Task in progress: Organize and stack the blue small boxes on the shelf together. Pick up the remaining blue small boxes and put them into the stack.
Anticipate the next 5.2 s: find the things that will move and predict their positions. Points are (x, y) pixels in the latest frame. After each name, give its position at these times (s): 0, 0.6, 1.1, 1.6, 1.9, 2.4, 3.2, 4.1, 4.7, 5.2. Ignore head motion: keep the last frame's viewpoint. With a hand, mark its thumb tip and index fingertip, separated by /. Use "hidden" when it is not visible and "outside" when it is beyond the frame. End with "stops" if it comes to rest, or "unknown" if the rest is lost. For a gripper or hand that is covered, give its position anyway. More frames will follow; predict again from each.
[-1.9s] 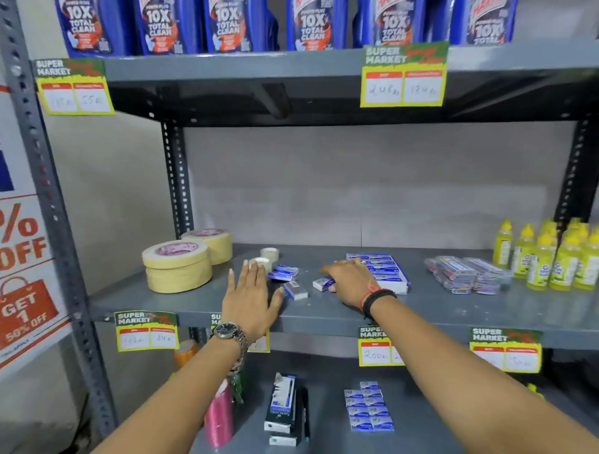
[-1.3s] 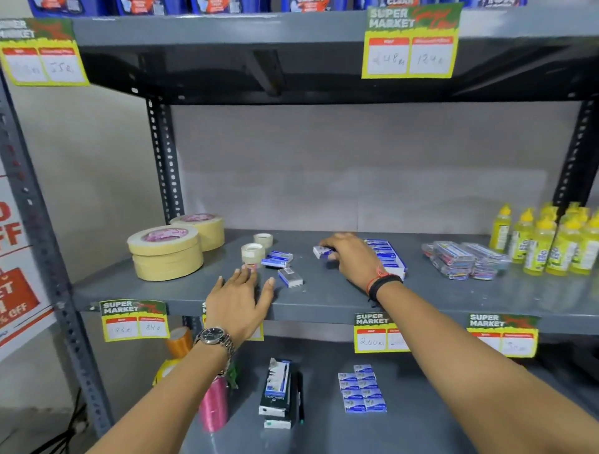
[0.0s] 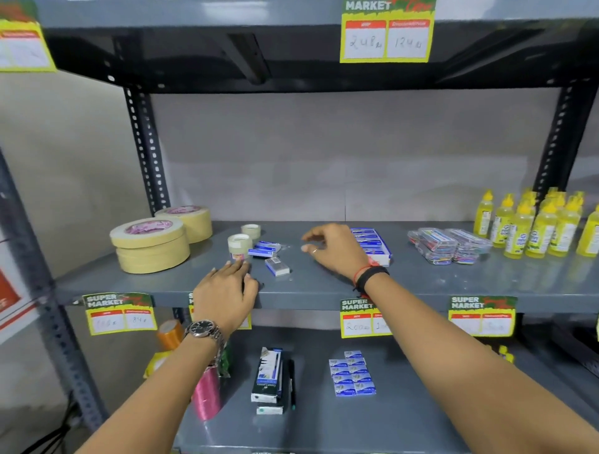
small blue and white box: (277, 267) (281, 254) (335, 233) (380, 227) (366, 244) (368, 246) hidden hidden hidden hidden
small blue and white box: (261, 253) (261, 253) (261, 253) (261, 253) (261, 253) (261, 253) (261, 253) (344, 222) (366, 246) hidden
left hand: (248, 275)/(247, 267) (247, 276)/(246, 266) (247, 276)/(245, 270) (248, 277)/(247, 271) (247, 278)/(246, 272) (247, 277)/(246, 271) (239, 277)/(233, 270) (273, 277)/(271, 268) (288, 280)/(289, 275) (289, 279)/(289, 273)
right hand: (305, 247)/(305, 240) (279, 257)/(282, 248) (340, 241)/(337, 221) (371, 235)/(376, 226) (370, 243)/(376, 246) (376, 248)/(372, 243) (302, 244)/(299, 236) (343, 223)/(344, 210) (358, 248)/(375, 249) (358, 248)/(382, 242)

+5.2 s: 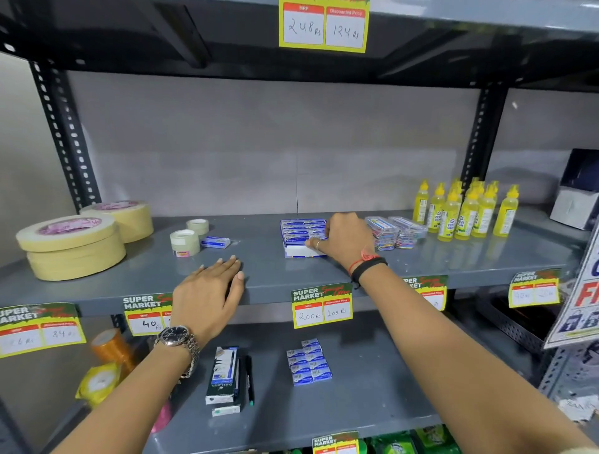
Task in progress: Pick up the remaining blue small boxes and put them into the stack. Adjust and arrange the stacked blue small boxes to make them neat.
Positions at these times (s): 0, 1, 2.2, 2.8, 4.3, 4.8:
small blue and white box: (215, 242) (215, 242) (217, 240) (319, 226) (305, 239) hidden
left hand: (239, 274)/(239, 268) (239, 274)/(238, 267) (185, 281)/(184, 267) (250, 275)/(243, 262) stops
right hand: (309, 239)/(332, 232) (334, 250)/(308, 240) (225, 242)/(225, 229) (307, 227)/(316, 223) (301, 239)/(302, 239) (305, 242)/(301, 243)

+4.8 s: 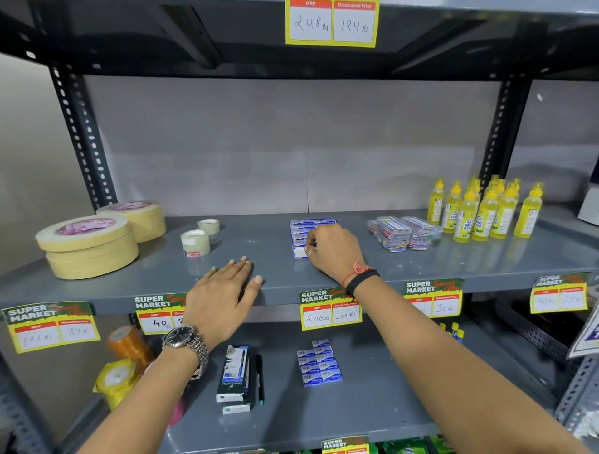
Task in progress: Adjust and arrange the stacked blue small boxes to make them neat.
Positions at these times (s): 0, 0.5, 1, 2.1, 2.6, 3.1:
left hand: (258, 278)/(251, 258) (259, 278)/(250, 260) (300, 254)/(305, 250) (315, 252)/(298, 240) (314, 252)/(303, 240) (317, 249)/(302, 225)
right hand: (314, 243)/(310, 244) (317, 257)/(300, 244) (345, 248)/(335, 240) (335, 254)/(337, 240) (319, 221)/(337, 227) (334, 232)/(333, 214)

